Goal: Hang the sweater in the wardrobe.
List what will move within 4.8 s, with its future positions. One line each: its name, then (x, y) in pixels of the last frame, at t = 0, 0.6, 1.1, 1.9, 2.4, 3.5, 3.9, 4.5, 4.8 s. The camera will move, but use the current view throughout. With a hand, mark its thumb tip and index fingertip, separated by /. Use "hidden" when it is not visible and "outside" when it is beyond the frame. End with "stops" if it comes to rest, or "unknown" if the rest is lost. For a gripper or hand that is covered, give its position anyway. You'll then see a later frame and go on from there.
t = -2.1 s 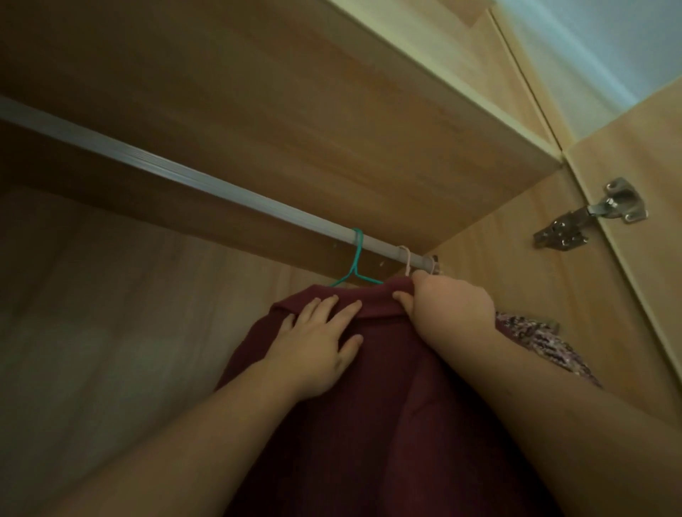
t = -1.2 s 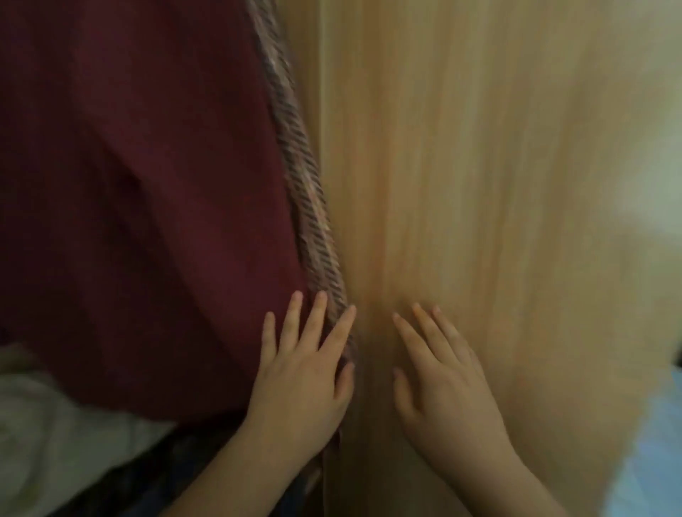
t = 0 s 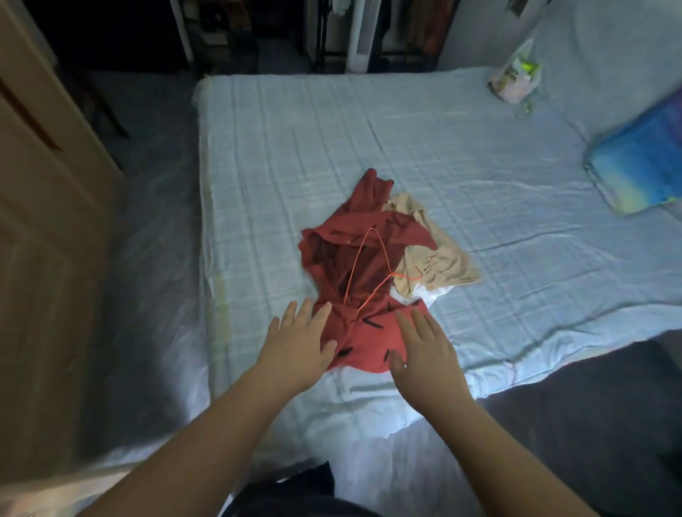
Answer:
red sweater with black dashes: (357, 267) (357, 267) (362, 263) (365, 265) (358, 264) (362, 268) (364, 270) (367, 254) (379, 217)
orange wire hanger: (378, 273) (378, 273) (381, 267) (364, 260) (316, 256) (304, 272) (293, 266) (312, 205) (324, 145)
left hand: (333, 339)/(326, 299) (338, 308)/(322, 289) (359, 310)/(337, 309) (328, 289)/(324, 286) (315, 275)/(309, 272) (308, 292)/(300, 288) (305, 284)/(300, 284) (320, 231)/(320, 227) (338, 182)/(345, 179)
right hand: (396, 357)/(401, 316) (384, 296)/(378, 280) (405, 270)/(393, 271) (372, 258)/(369, 265) (317, 247)/(313, 250) (350, 204)/(344, 206) (387, 243)/(376, 248) (373, 215)/(357, 206) (371, 205)/(364, 206)

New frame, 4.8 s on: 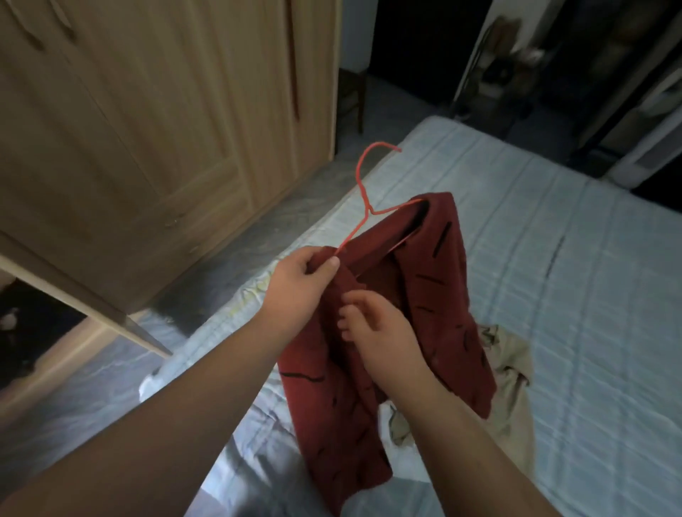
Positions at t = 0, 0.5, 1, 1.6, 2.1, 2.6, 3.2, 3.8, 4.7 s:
red sweater with black dashes: (378, 330) (218, 425) outside outside outside outside outside outside hidden
orange wire hanger: (370, 213) (15, 310) hidden hidden hidden hidden hidden hidden hidden
left hand: (334, 258)/(339, 259) (150, 342)/(201, 307) outside unknown
right hand: (346, 309)/(341, 303) (120, 395)/(158, 373) outside outside unknown

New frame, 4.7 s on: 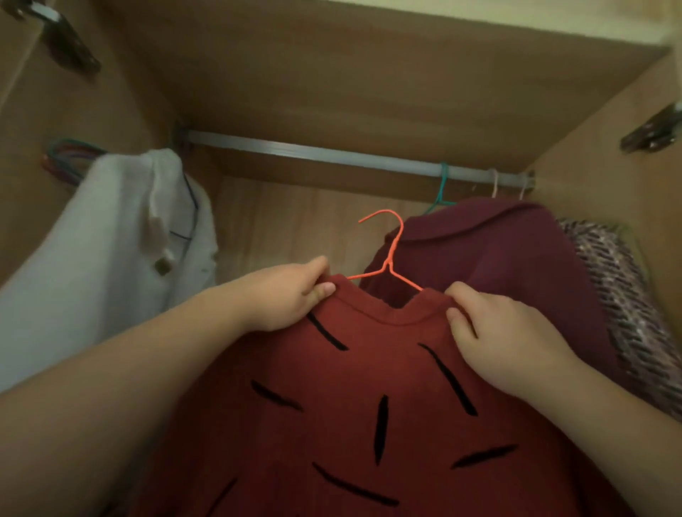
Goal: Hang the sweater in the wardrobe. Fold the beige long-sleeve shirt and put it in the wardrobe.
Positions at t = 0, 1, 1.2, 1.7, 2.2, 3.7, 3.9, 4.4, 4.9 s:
red sweater with black dashes: (373, 437) (407, 288) (401, 304) (342, 351) (342, 351) hidden hidden hidden hidden
orange wire hanger: (388, 270) (380, 191) (372, 201) (352, 198) hidden hidden hidden hidden hidden
left hand: (334, 285)/(317, 285) (394, 225)/(394, 199) (386, 239)/(386, 214) (443, 341)/(443, 283) unknown
right hand: (441, 313)/(449, 307) (421, 193)/(436, 192) (418, 205)/(435, 207) (492, 343)/(515, 297) unknown

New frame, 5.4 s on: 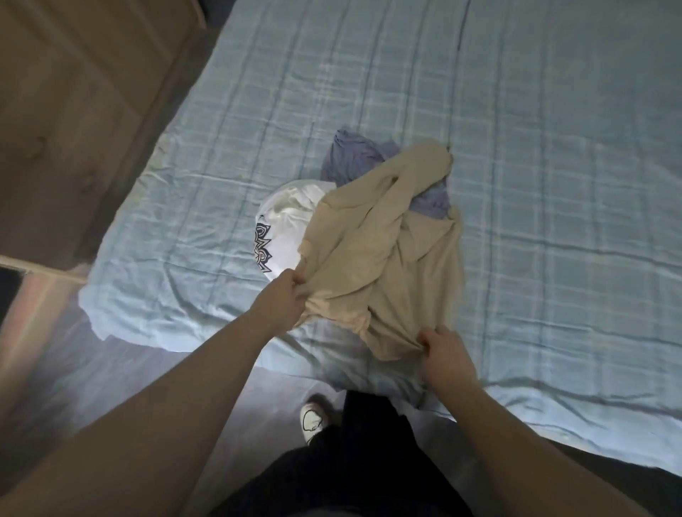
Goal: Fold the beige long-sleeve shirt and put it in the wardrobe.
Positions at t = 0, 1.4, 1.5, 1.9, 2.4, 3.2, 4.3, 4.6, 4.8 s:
beige long-sleeve shirt: (378, 261) (373, 279) (371, 278) (403, 277) outside (622, 298) (528, 247) (521, 257) (521, 257)
left hand: (302, 298)/(310, 283) (280, 288)/(260, 296) (297, 295)/(291, 289) (320, 238)/(322, 232) unknown
right hand: (431, 357)/(419, 349) (344, 224)/(344, 218) (356, 214)/(360, 210) (562, 187)/(577, 188) unknown

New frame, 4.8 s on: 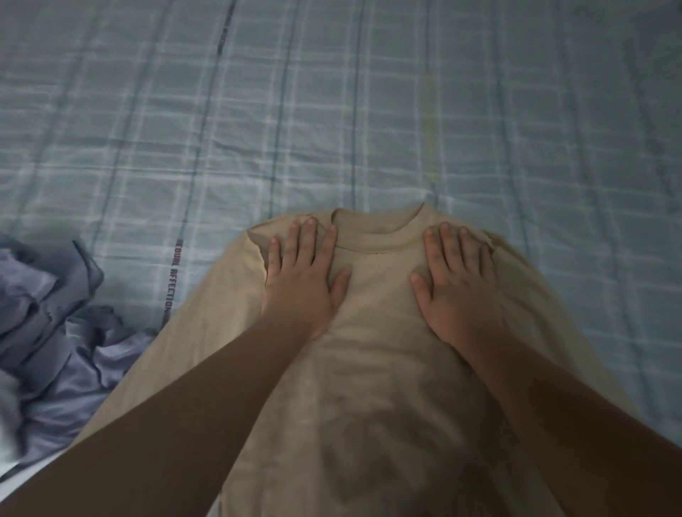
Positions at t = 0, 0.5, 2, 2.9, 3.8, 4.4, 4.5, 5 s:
beige long-sleeve shirt: (378, 378) (378, 378) (378, 421) (385, 438) (385, 438) (385, 438) (385, 438) (321, 478)
left hand: (344, 270)/(328, 228) (324, 480)/(319, 418) outside outside/(324, 489) (350, 343)/(335, 297) (223, 462)/(223, 395) outside/(123, 453) outside
right hand: (417, 276)/(434, 236) (445, 498)/(450, 432) outside outside/(418, 499) (400, 346)/(411, 300) (309, 400)/(322, 341) (212, 452)/(221, 386) outside/(83, 460)

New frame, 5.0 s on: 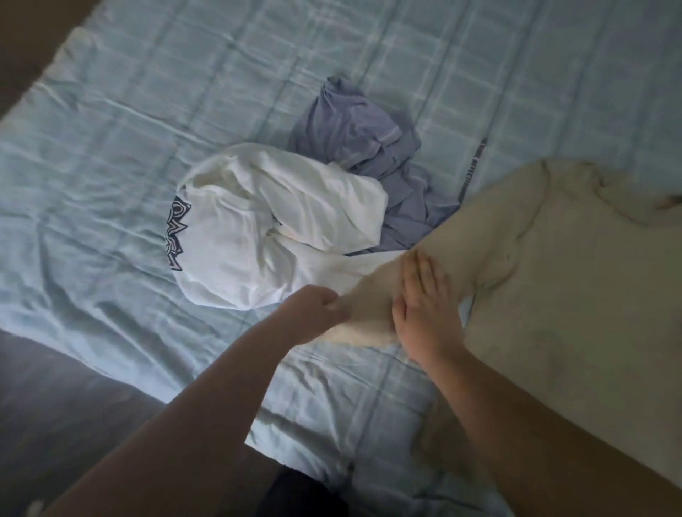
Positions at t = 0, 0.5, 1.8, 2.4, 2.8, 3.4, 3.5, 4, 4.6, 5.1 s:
beige long-sleeve shirt: (575, 330) (580, 311) (536, 336) (522, 316) (499, 308) (534, 305) (537, 304) (545, 297) (543, 275) (495, 272)
left hand: (351, 307)/(326, 320) (269, 179)/(265, 184) (583, 284)/(592, 248) (670, 291)/(670, 259) outside outside outside outside outside outside
right hand: (401, 295)/(411, 259) (356, 216)/(377, 184) (668, 271)/(651, 278) outside outside outside outside outside outside outside

